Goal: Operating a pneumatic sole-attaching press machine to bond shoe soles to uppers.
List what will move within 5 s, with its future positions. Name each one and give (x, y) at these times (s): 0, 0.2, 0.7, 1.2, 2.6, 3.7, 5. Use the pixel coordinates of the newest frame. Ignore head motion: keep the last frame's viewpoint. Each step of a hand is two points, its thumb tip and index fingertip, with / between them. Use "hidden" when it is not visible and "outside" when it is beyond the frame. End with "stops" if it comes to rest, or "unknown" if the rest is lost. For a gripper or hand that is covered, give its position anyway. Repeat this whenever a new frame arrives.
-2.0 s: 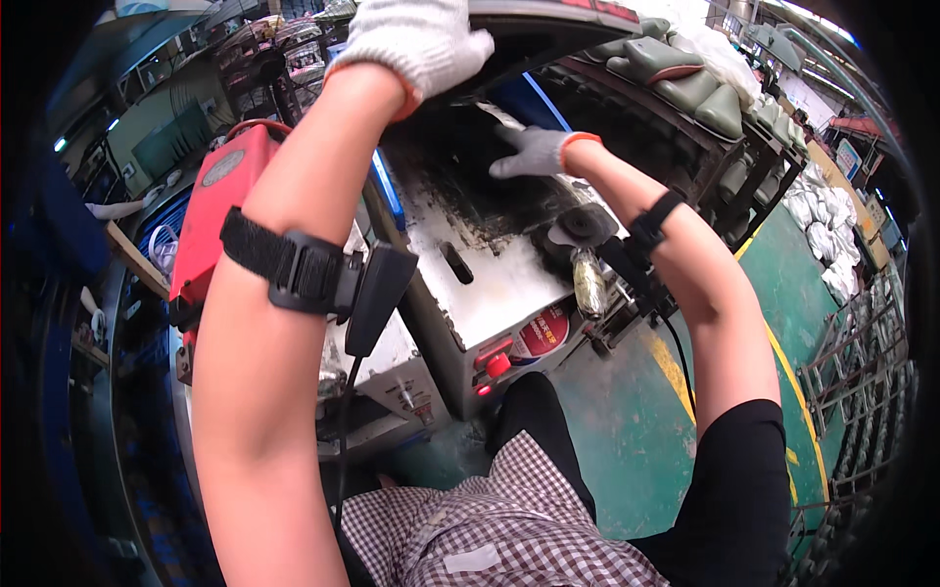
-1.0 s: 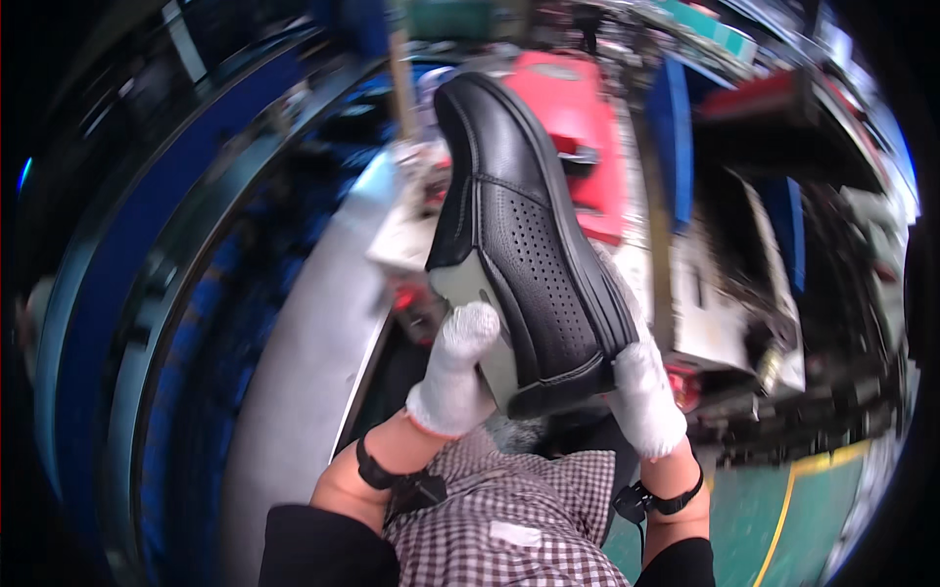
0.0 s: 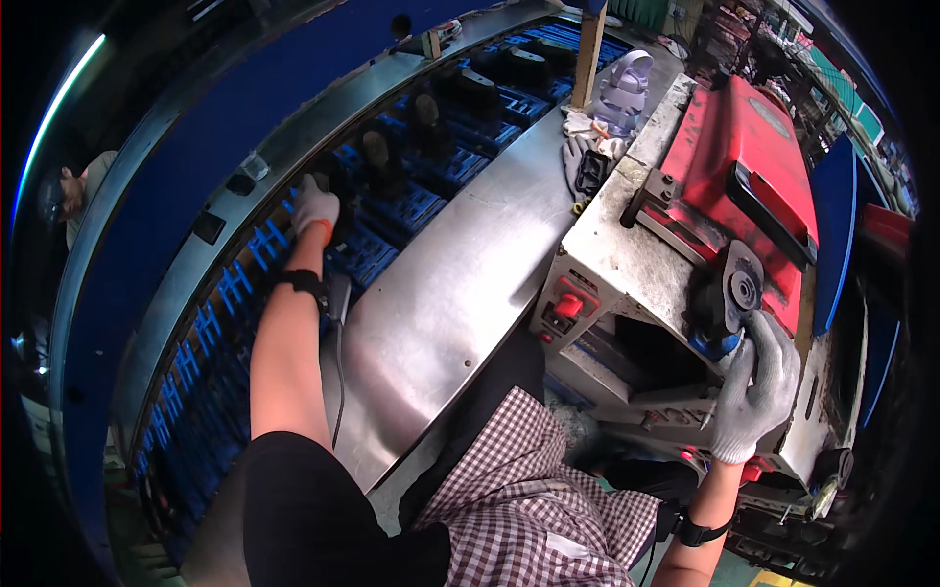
black leather shoe on a green last: (332, 191) (360, 202) stops
left hand: (333, 194)/(311, 176) (393, 222)/(378, 189) (443, 253)/(433, 231) stops
right hand: (752, 344)/(758, 314) (749, 343)/(763, 307) (735, 336)/(764, 287) (734, 334)/(762, 290) stops

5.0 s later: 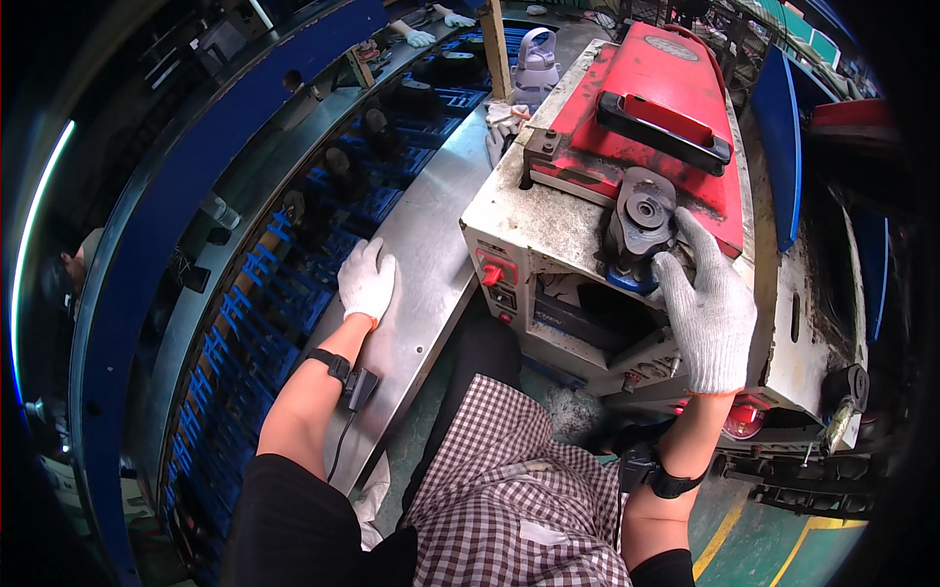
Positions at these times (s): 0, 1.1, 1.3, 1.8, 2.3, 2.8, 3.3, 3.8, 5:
black leather shoe on a green last: hidden hidden hidden hidden (208, 357) (199, 355) (224, 362) (320, 294) (842, 232)
right hand: (662, 259)/(686, 215) (668, 260)/(688, 214) (667, 261)/(687, 214) (666, 259)/(687, 214) (670, 260)/(691, 215) (703, 262)/(707, 221) (685, 267)/(700, 220) (637, 299)/(668, 228) (859, 271)/(871, 253)

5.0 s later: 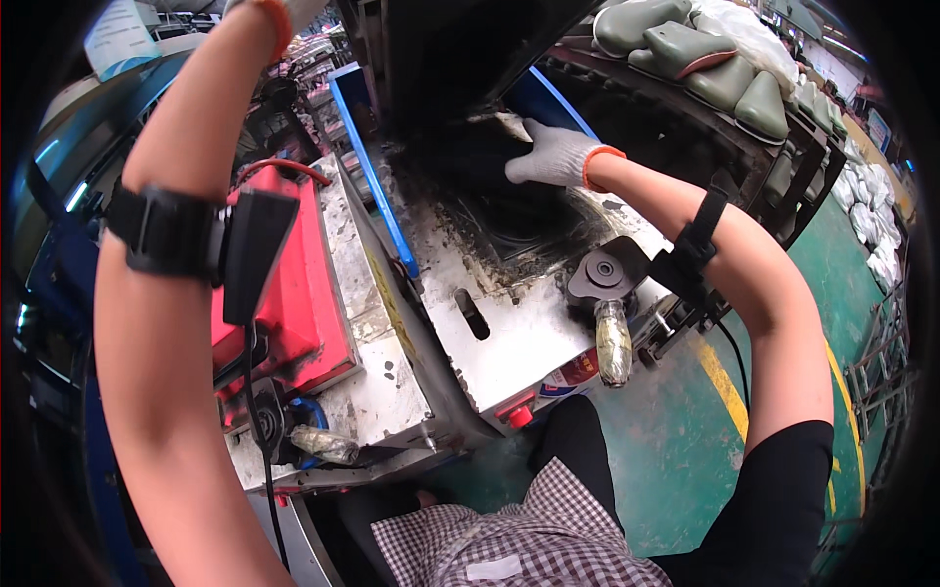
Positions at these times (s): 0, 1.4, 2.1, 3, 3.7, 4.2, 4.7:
black leather shoe on a green last: (477, 161) (503, 182) (494, 184) hidden hidden hidden hidden
red press lid with black handle: (463, 51) (492, 43) (520, 41) (489, 161) (462, 178) stops
red press lid with black handle: (286, 279) (286, 279) (286, 279) (286, 279) (255, 281) (230, 300) (230, 300)
cam lock lever with taped handle: (613, 340) (613, 340) (613, 340) (655, 271) (649, 295) stops
left hand: outside outside outside (501, 257)/(469, 199) (259, 353)/(245, 336) (295, 340)/(273, 334) (299, 344)/(275, 325)
right hand: (519, 172)/(533, 125) (518, 169)/(543, 142) (501, 205)/(510, 156) (683, 265)/(677, 240) (316, 445)/(297, 402) (304, 435)/(288, 391) (307, 435)/(293, 389)

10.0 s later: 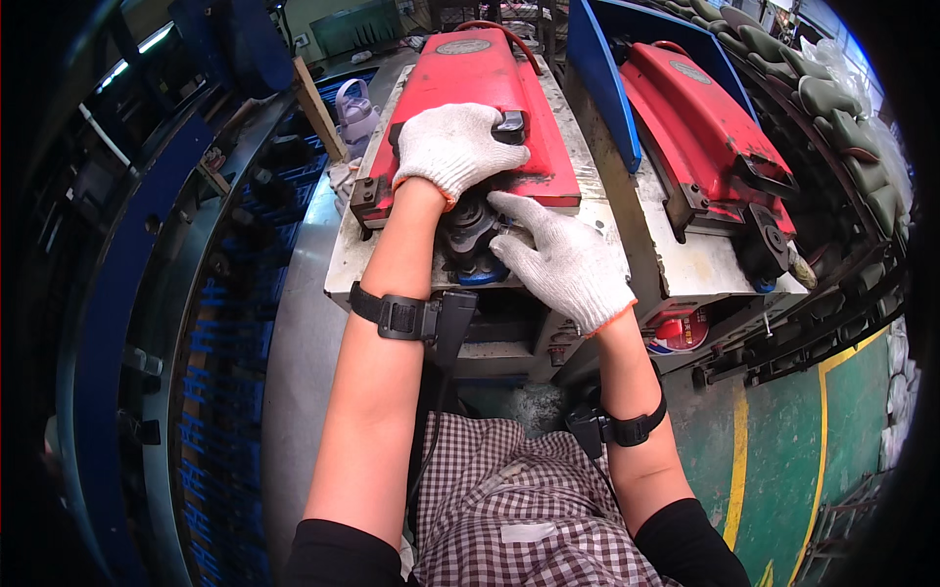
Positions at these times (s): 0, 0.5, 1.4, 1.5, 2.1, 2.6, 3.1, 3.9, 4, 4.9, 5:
black leather shoe on a green last: hidden hidden hidden hidden hidden hidden (498, 102) (441, 113) (364, 152) (218, 308) (216, 307)
red press lid with black handle: (472, 91) (472, 91) (472, 91) (472, 91) (472, 91) (480, 92) (478, 11) outside stops
cam lock lever with taped handle: (499, 227) (499, 227) (499, 227) (499, 227) (483, 250) (411, 274) (416, 283) stops
left hand: (525, 161)/(486, 141) (525, 160)/(487, 141) (525, 159)/(488, 142) (525, 160)/(488, 143) (526, 161)/(487, 143) (495, 143)/(474, 126) outside (340, 154)/(372, 163) (300, 165)/(351, 142) (221, 291)/(217, 308) (214, 305)/(207, 323)
right hand: (501, 241)/(502, 201) (502, 241)/(503, 201) (502, 242)/(504, 202) (502, 241)/(503, 202) (484, 263)/(490, 213) (405, 330)/(402, 251) (497, 175)/(480, 152) (443, 85)/(442, 82) (373, 112)/(353, 117) (569, 145)/(557, 125) (567, 148)/(556, 128)

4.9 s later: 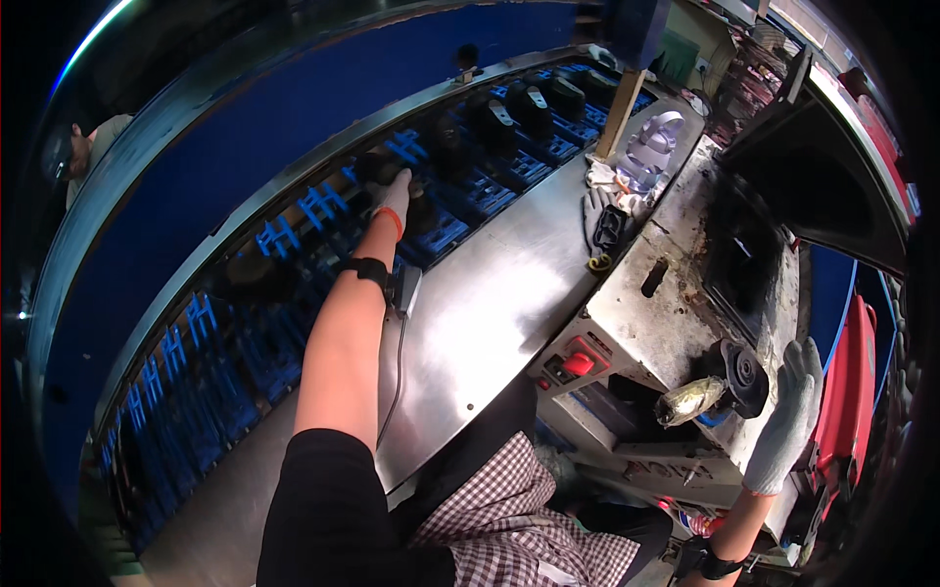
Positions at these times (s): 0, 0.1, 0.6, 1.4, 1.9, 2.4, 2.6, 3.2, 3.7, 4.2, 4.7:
black leather shoe on a green last: (256, 279) (256, 279) (250, 283) (749, 272) (739, 245) (789, 281) (821, 304) hidden hidden hidden hidden
red press lid with black handle: (830, 161) (830, 161) (830, 161) (830, 161) (830, 161) (827, 183) (837, 195) (776, 275) (780, 271) stops
cam lock lever with taped handle: (690, 401) (690, 401) (690, 401) (690, 401) (690, 401) (690, 401) (690, 401) (675, 386) (755, 439) (746, 445) (746, 445)
left hand: (411, 167)/(386, 174) (396, 174)/(366, 180) (243, 247)/(232, 276) (716, 218)/(716, 217) (828, 181)/(835, 100) unknown
right hand: (813, 378)/(809, 345) (809, 377)/(806, 345) (791, 384)/(789, 356) (787, 277)/(762, 229) (731, 247)/(749, 235) (781, 297)/(785, 275) (774, 426)/(772, 400) (670, 398)/(641, 342) (766, 484)/(750, 439) (808, 537)/(813, 530) (780, 556)/(796, 540)

